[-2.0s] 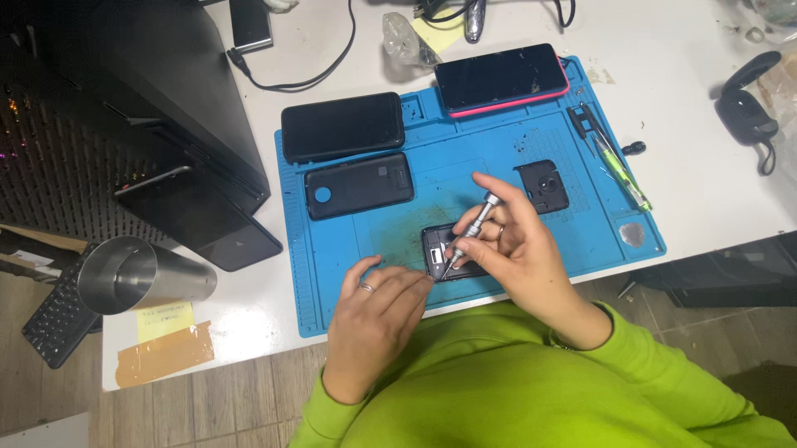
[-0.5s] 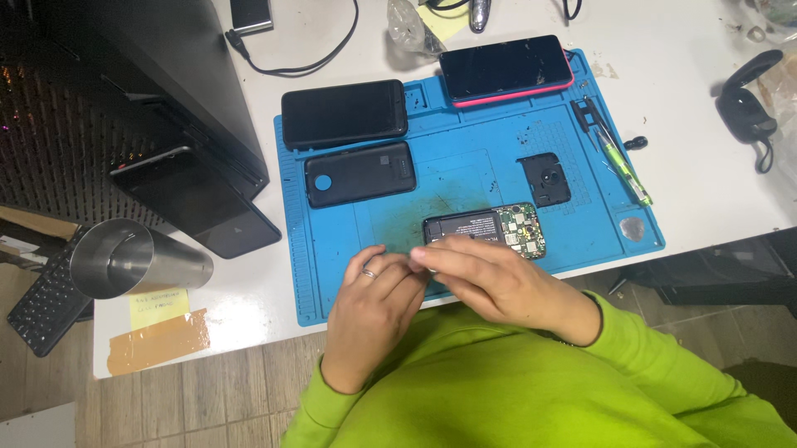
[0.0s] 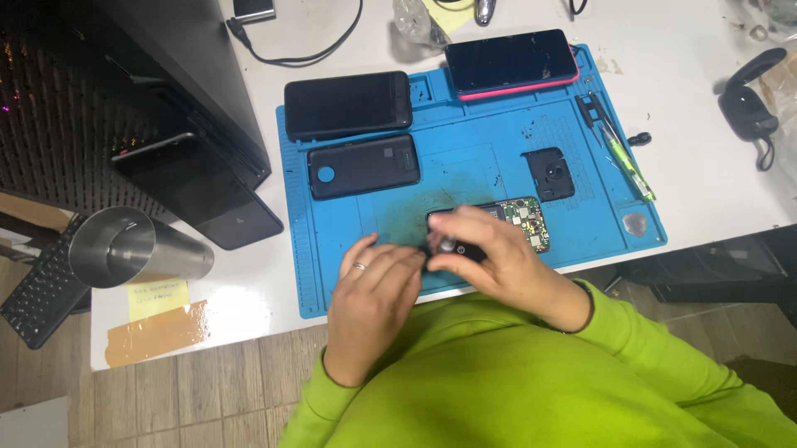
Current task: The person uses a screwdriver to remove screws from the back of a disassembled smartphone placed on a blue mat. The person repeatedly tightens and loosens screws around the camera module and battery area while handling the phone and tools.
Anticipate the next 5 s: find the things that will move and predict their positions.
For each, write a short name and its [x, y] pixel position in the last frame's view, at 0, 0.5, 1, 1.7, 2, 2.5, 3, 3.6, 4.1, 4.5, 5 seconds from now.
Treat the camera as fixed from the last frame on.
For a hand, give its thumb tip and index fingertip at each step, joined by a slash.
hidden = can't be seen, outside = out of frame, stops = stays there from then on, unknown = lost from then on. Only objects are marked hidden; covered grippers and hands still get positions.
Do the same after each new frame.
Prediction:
silver precision screwdriver: [445, 246] [580, 184] [588, 182] [590, 191] stops
green screwdriver: [623, 159] [623, 159] [623, 159] [697, 140] [555, 201] [463, 231] [458, 237] [431, 272] hidden hidden hidden
right hand: [431, 264]/[425, 216] [557, 192]/[610, 109] [583, 198]/[617, 143] [693, 146]/[705, 134] [560, 210]/[557, 184] [472, 223]/[465, 211] [450, 246]/[447, 200] [428, 284]/[414, 282] [440, 271]/[435, 243] [442, 261]/[443, 220] [456, 268]/[446, 239]

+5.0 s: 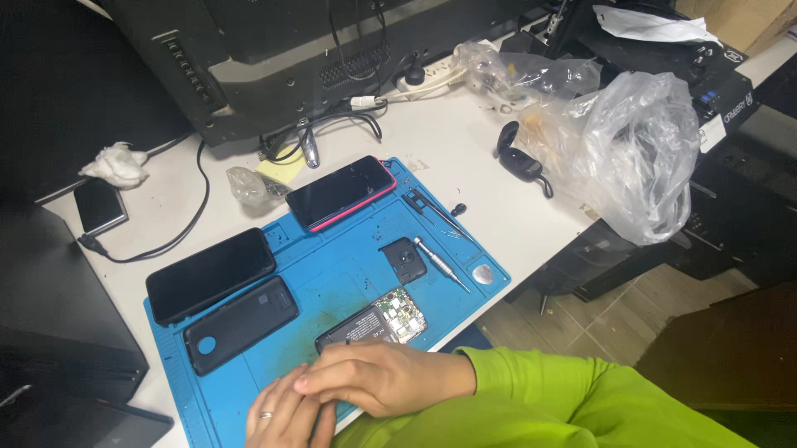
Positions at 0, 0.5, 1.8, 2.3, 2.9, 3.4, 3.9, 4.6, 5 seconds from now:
green screwdriver: hidden [319, 375] hidden [341, 343] [395, 273] [407, 248] [325, 292] [321, 298] [317, 305]
left hand: [330, 394]/[326, 380] [328, 395]/[320, 375] [314, 395]/[316, 384] [310, 392]/[310, 366] [330, 401]/[336, 389] [354, 382]/[310, 327] [352, 383]/[302, 330] stops
right hand: [328, 397]/[301, 380] [319, 394]/[299, 352] [334, 395]/[317, 380] [328, 375]/[339, 351] [378, 296]/[411, 223] [395, 270]/[425, 196] [319, 319]/[320, 260] [317, 325]/[315, 267] [316, 335]/[311, 271]

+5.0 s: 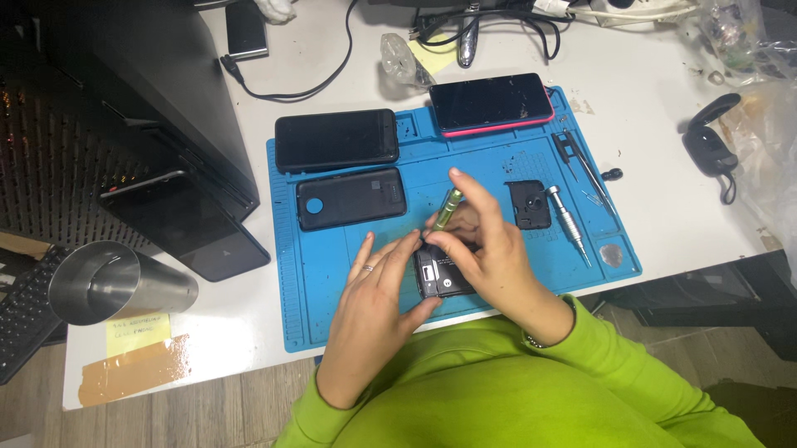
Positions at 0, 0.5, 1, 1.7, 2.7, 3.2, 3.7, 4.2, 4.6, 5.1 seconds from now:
green screwdriver: [446, 213] [433, 227] [466, 251] [460, 259] [457, 269] [447, 280] [436, 292] [446, 272] [444, 279] [443, 286]
left hand: [439, 304]/[418, 234] [441, 305]/[413, 239] [430, 297]/[419, 240] [429, 296]/[419, 240] [428, 299]/[420, 242] [427, 299]/[418, 243] [423, 305]/[417, 241] stops
right hand: [429, 241]/[454, 175] [431, 244]/[437, 199] [450, 271]/[475, 214] [445, 282]/[464, 229] [446, 294]/[460, 246] [441, 299]/[448, 264] [435, 301]/[432, 276] [430, 290]/[447, 243] [441, 291]/[444, 249] [442, 297]/[445, 264]

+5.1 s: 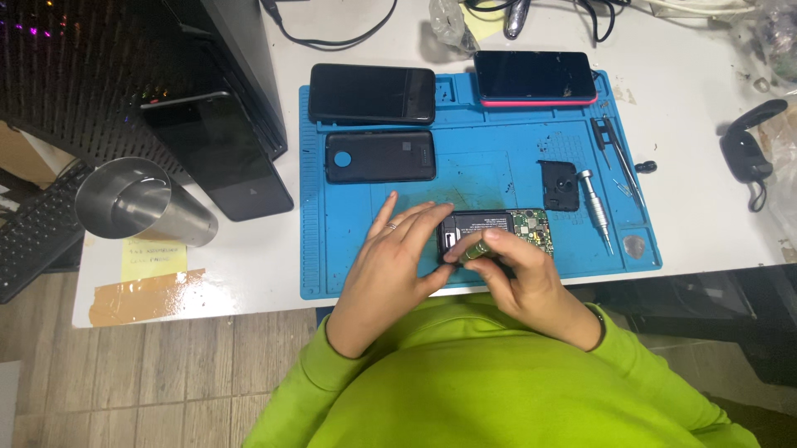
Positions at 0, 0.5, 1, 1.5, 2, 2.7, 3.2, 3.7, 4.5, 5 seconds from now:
green screwdriver: [473, 251] [479, 246] [486, 238] [470, 251] [493, 249] [643, 167] [634, 165] stops
small black camera cover plate: [559, 185] [559, 185] [559, 185] [559, 185] [559, 185] [559, 185] [559, 185] [559, 185] [563, 188] [540, 232]
left hand: [446, 271]/[453, 206] [446, 271]/[453, 204] [448, 271]/[453, 206] [451, 267]/[453, 208] [449, 267]/[459, 210] [452, 250]/[455, 217] [439, 240]/[450, 232] [461, 254]/[445, 182] [454, 269]/[449, 191] [452, 271]/[447, 197]
right hand: [469, 262]/[482, 227] [463, 259]/[487, 219] [462, 254]/[502, 206] [451, 274]/[469, 232] [457, 261]/[464, 229] [611, 198]/[640, 184] [625, 184]/[651, 178] [584, 206]/[599, 187] [560, 221]/[561, 155] [538, 262]/[533, 204]

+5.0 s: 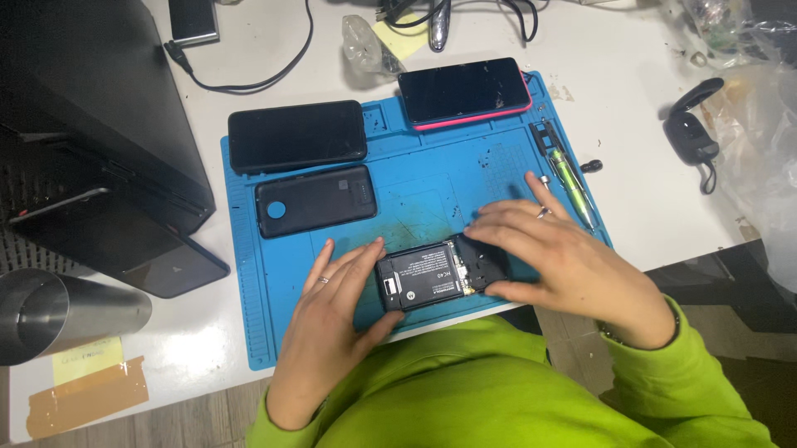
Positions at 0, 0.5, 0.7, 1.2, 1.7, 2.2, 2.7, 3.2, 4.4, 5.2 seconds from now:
silver precision screwdriver: [547, 187] [547, 187] [547, 187] [547, 187] [547, 187] [547, 187] [547, 187] [547, 187] [479, 161] [496, 170]
left hand: [401, 316]/[382, 242] [401, 315]/[383, 242] [403, 315]/[384, 242] [403, 315]/[386, 244] [450, 342]/[456, 276] [465, 344]/[472, 281] [465, 323]/[462, 299] [461, 344]/[473, 292] [470, 347]/[433, 332] [460, 326]/[433, 318]
right hand: [485, 296]/[470, 236] [478, 300]/[461, 240] [477, 299]/[462, 239] [470, 302]/[461, 240] [487, 301]/[472, 242] [492, 302]/[486, 279] [480, 290]/[483, 255] [615, 207]/[612, 204] [475, 172]/[490, 113] [490, 187]/[517, 132]

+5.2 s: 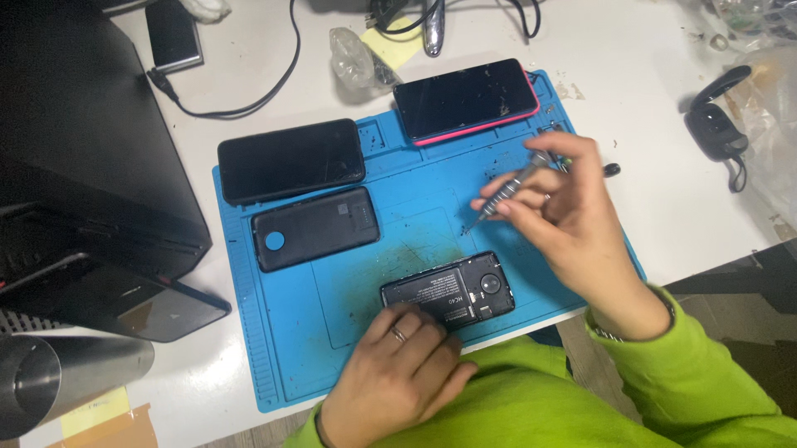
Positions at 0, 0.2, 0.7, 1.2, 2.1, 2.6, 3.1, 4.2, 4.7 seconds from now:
silver precision screwdriver: [507, 190] [518, 228] [527, 233] [514, 235] [515, 234] [515, 235] [517, 236] [525, 238] [523, 241]
left hand: [478, 364]/[448, 354] [474, 351]/[462, 322] [474, 347]/[464, 311] [472, 343]/[464, 309] [471, 344]/[463, 310] [470, 345]/[464, 310] [472, 346]/[464, 309] [485, 335]/[468, 295] [480, 335]/[465, 294]
right hand: [502, 209]/[529, 150] [516, 241]/[546, 204] [531, 242]/[560, 210] [514, 248]/[542, 214] [512, 240]/[543, 209] [512, 240]/[544, 212] [515, 244]/[542, 214] [517, 249]/[541, 220] [517, 250]/[543, 222]

